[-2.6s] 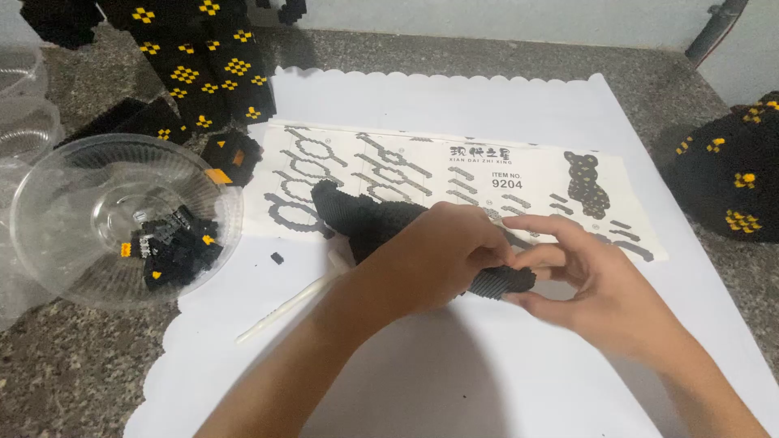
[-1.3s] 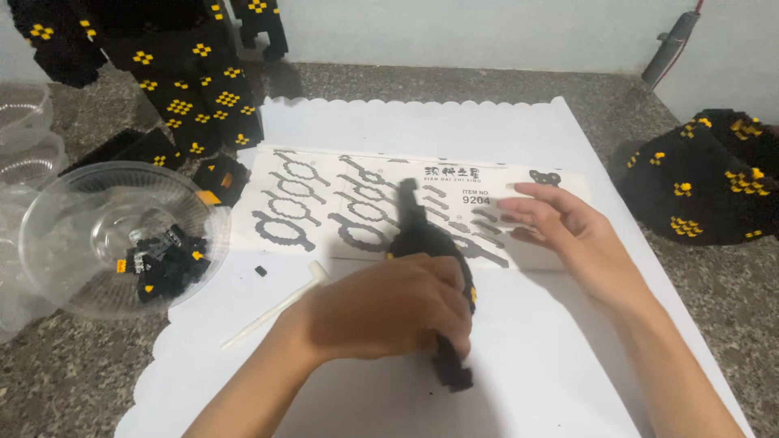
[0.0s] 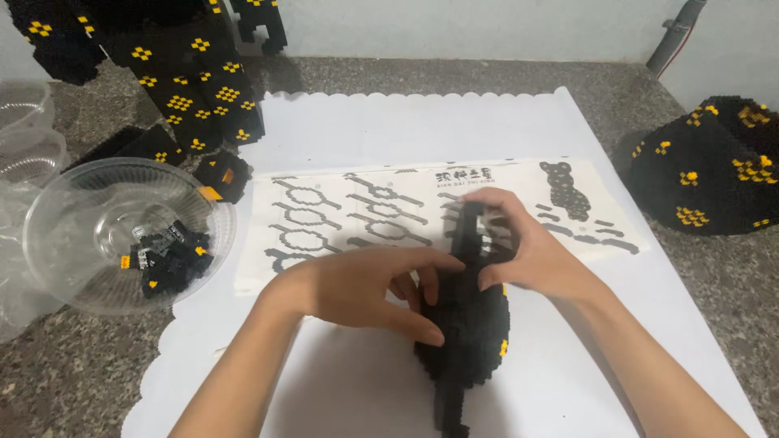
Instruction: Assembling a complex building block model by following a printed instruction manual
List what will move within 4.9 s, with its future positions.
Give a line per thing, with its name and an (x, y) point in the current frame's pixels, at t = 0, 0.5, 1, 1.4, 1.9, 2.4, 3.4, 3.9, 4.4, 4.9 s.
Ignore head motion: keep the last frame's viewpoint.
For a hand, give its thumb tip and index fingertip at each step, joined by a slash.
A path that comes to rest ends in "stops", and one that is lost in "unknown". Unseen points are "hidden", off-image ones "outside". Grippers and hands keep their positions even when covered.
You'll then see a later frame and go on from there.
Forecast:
black and yellow block head section with ears: (464, 322) (465, 273) (463, 277) (466, 257) (486, 267) (474, 268) (492, 262) (486, 263) stops
printed instruction sheet: (432, 221) (449, 208) stops
small white plastic hammer: (219, 352) (219, 352) (219, 352) (219, 352) (219, 352) (278, 312) (420, 215) (427, 211) (415, 179) (425, 221)
left hand: (436, 338)/(464, 272) (391, 288)/(408, 246) (346, 183)/(338, 196) (314, 263)/(319, 231) (272, 240)/(282, 236) (319, 282)/(313, 300) (407, 239)/(414, 230) (414, 205)/(394, 256) (374, 225)/(416, 188) (418, 228)/(409, 239)
right hand: (481, 281)/(465, 202) (498, 234)/(523, 201) (498, 237)/(517, 215) (538, 241)/(552, 237) (563, 246)/(561, 234) (489, 252)/(486, 213) (442, 272)/(445, 244) (459, 259)/(466, 218) (560, 180)/(540, 228) (547, 186)/(538, 234)

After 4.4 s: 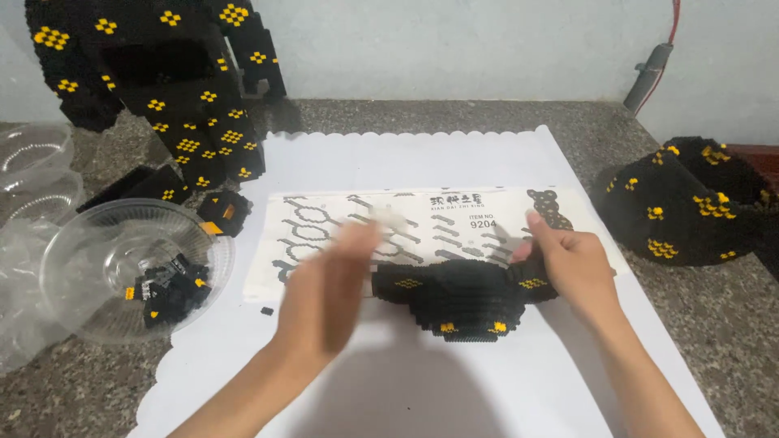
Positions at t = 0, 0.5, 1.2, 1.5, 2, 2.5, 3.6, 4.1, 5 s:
small white plastic hammer: (383, 221) (399, 256) (386, 244) (401, 257) (392, 253) (359, 265) (335, 278) stops
left hand: (353, 260)/(391, 226) (396, 261)/(391, 270) (369, 258)/(375, 258) (384, 272)/(405, 256) (374, 273)/(401, 253) (351, 270)/(351, 267) (375, 293)/(385, 280) (383, 297)/(391, 280) (383, 295)/(388, 280)
right hand: (530, 213)/(515, 258) (519, 219)/(513, 264) (520, 221)/(515, 263) (519, 222)/(514, 264) (518, 223)/(515, 263) (529, 236)/(522, 263) (531, 247)/(518, 266) (535, 237)/(519, 262) (533, 236)/(521, 263)

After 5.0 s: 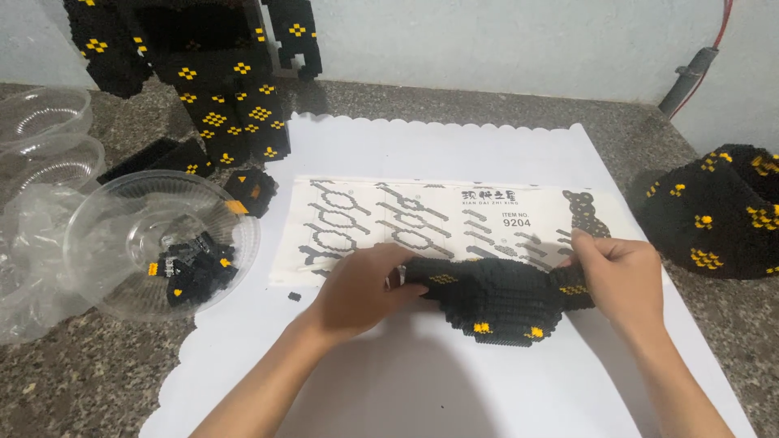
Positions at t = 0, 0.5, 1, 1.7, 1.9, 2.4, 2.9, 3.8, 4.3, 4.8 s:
left hand: (419, 286)/(423, 271) (380, 286)/(394, 276) (230, 218)/(240, 226) (210, 251)/(213, 246) (212, 251)/(216, 249) (210, 249)/(222, 243) (222, 221)/(221, 213) (459, 276)/(460, 261) (450, 300)/(449, 275) (450, 296)/(448, 282)
right hand: (578, 236)/(561, 263) (580, 235)/(564, 267) (584, 236)/(569, 265) (581, 233)/(570, 265) (581, 233)/(568, 261) (579, 235)/(566, 261) (575, 232)/(567, 265) (484, 291)/(476, 255) (482, 286)/(469, 278) (479, 288)/(465, 281)

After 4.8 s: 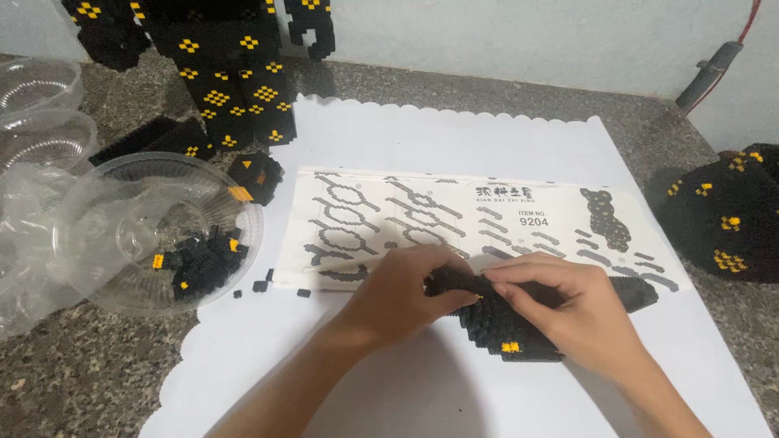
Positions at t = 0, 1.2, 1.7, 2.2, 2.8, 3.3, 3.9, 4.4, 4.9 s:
black and yellow block head section with ears: (523, 313) (520, 313) (520, 314) (525, 314) (530, 311) (541, 310) stops
small white plastic hammer: (358, 260) (358, 260) (358, 260) (398, 251) (483, 259) (511, 241) (508, 263) (559, 249) (541, 279)
left hand: (472, 297)/(469, 282) (470, 297)/(469, 283) (470, 297)/(468, 282) (408, 235)/(407, 237) (457, 264)/(475, 261) (465, 257)/(476, 267) (466, 284)/(483, 285) (497, 269)/(519, 243) (505, 268)/(464, 311)
right hand: (501, 289)/(486, 281) (504, 285)/(489, 283) (509, 299)/(486, 278) (497, 292)/(484, 267) (489, 300)/(489, 239) (487, 317)/(501, 232) (474, 322)/(495, 268) stops

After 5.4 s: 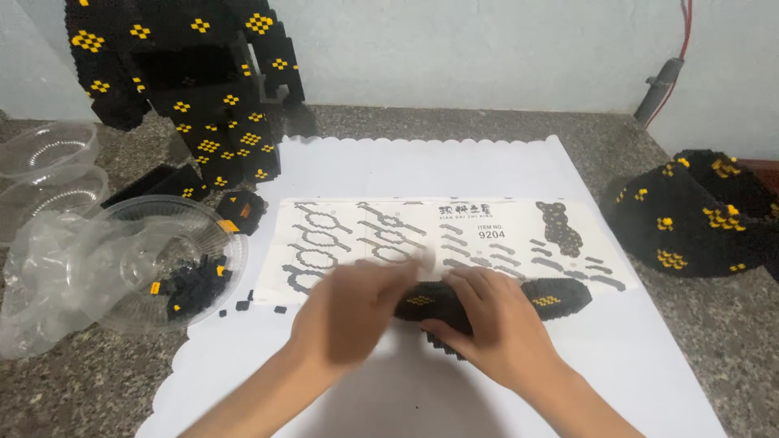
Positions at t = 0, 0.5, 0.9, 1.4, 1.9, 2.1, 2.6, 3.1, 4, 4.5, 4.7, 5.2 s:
small white plastic hammer: (421, 260) (434, 251) (444, 253) (383, 237) (380, 261) (348, 275) stops
small black brick: hidden hidden hidden hidden hidden hidden hidden hidden hidden (170, 233) (212, 234) (232, 240)
left hand: (416, 267)/(387, 300) (430, 260)/(408, 295) (427, 273)/(448, 259) (388, 246)/(394, 230) (365, 266)/(366, 277) (357, 261)/(351, 273) (297, 286)/(304, 285) (264, 269)/(273, 263) (200, 272)/(217, 264) (158, 232)/(159, 223) (204, 239)/(205, 227) (243, 235)/(247, 223)
right hand: (428, 327)/(444, 280) (427, 324)/(441, 285) (428, 324)/(441, 280) (427, 326)/(442, 280) (428, 324)/(426, 273) (427, 326)/(424, 271) (425, 326)/(422, 269) (425, 326)/(420, 269) (426, 327)/(419, 270) (426, 326)/(421, 269) (426, 326)/(421, 269) (426, 326)/(433, 262)

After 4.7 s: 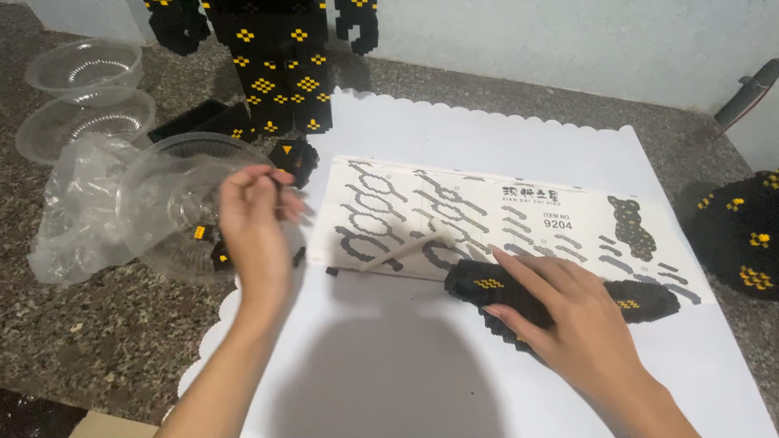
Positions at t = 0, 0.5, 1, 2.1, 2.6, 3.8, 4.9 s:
small black brick: (275, 181) (301, 191) hidden hidden hidden hidden hidden
left hand: (266, 185)/(269, 172) (314, 188)/(317, 175) (509, 252)/(506, 254) (509, 287)/(510, 267) (498, 285)/(505, 259) (484, 297)/(484, 268) (477, 299)/(460, 290)
right hand: (493, 313)/(498, 252) (494, 313)/(510, 247) (494, 314)/(513, 250) (530, 290)/(512, 279) (523, 289)/(511, 272) (529, 289)/(519, 280) (538, 285)/(521, 286)

